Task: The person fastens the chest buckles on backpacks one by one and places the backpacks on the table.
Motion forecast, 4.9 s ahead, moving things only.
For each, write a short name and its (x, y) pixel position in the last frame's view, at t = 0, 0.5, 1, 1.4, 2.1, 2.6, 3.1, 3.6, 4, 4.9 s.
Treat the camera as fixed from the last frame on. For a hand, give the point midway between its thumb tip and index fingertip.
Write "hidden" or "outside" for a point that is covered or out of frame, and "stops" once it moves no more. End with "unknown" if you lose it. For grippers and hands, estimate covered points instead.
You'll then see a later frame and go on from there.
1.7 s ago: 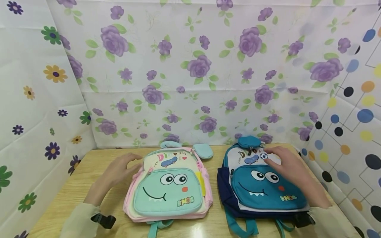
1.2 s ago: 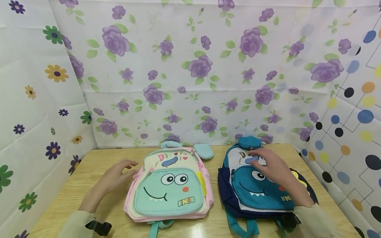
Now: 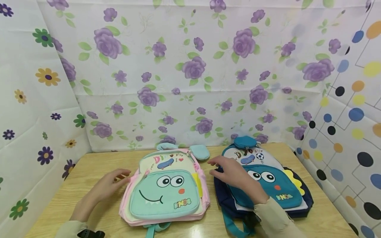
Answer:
pink and mint dinosaur backpack: (166, 187) (166, 187) (164, 187) (159, 188) (155, 186) (152, 182) (148, 177) (147, 175) (143, 171) (141, 168)
left hand: (131, 173) (130, 174) (132, 175) (128, 176) (125, 167) (120, 158) (119, 150) (121, 145) (122, 140) (135, 129)
right hand: (206, 166) (195, 170) (186, 177) (181, 180) (177, 181) (175, 180) (172, 180) (169, 180) (165, 177) (159, 177)

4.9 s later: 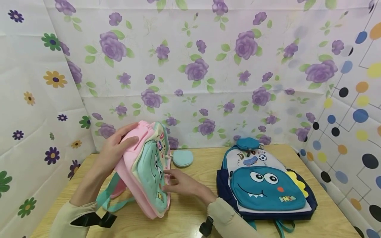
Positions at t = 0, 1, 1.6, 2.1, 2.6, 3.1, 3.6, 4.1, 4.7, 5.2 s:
pink and mint dinosaur backpack: (145, 168) (154, 167) (162, 167) (168, 168) (175, 169) (181, 170) (186, 170) (189, 171) (191, 173) (187, 175)
left hand: (138, 129) (155, 129) (164, 129) (170, 131) (182, 134) (197, 140) (206, 143) (210, 150) (204, 154) (173, 156)
right hand: (162, 177) (173, 170) (188, 159) (194, 155) (198, 151) (200, 150) (204, 151) (210, 153) (214, 158) (213, 164)

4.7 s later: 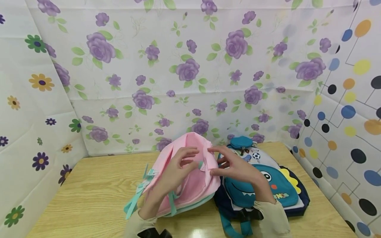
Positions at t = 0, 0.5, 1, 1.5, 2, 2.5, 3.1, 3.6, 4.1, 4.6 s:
pink and mint dinosaur backpack: (183, 174) (180, 177) (174, 181) (170, 182) (168, 182) stops
left hand: (197, 155) (166, 157) (154, 166) (152, 170) (150, 172) (147, 172) (143, 173) (146, 180) (145, 182) (145, 183)
right hand: (206, 158) (206, 164) (201, 172) (198, 181) (198, 181) (189, 176) (166, 180) (154, 184) (154, 188) (156, 189)

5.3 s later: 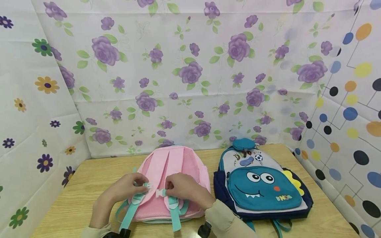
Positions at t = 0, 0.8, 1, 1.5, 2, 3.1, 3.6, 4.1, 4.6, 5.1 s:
left hand: (148, 185) (150, 184) (150, 184) (153, 182) (154, 181) stops
right hand: (166, 189) (168, 182) (168, 181) (168, 179) stops

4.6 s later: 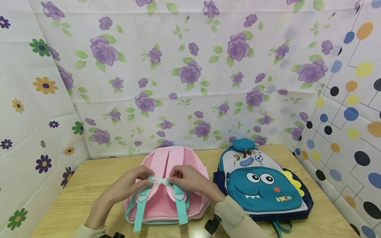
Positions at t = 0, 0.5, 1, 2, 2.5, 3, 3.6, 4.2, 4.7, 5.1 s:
left hand: (152, 178) (153, 179) (154, 179) (155, 178) (159, 179) (161, 178) (168, 180) (177, 181) (189, 181) (201, 180)
right hand: (168, 178) (168, 178) (168, 177) (169, 178) (169, 177) (168, 176) (178, 174) (189, 173) (202, 171) (214, 169)

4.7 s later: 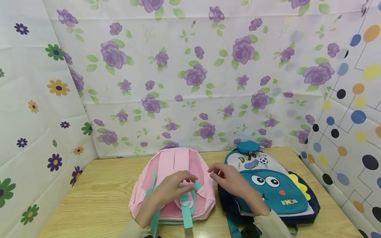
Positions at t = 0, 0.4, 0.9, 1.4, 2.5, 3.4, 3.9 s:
left hand: (194, 182) (205, 180) (219, 183) (232, 184) (231, 183) (235, 188) (240, 190)
right hand: (207, 172) (218, 170) (234, 167) (248, 165) (269, 165) (280, 170) (283, 164)

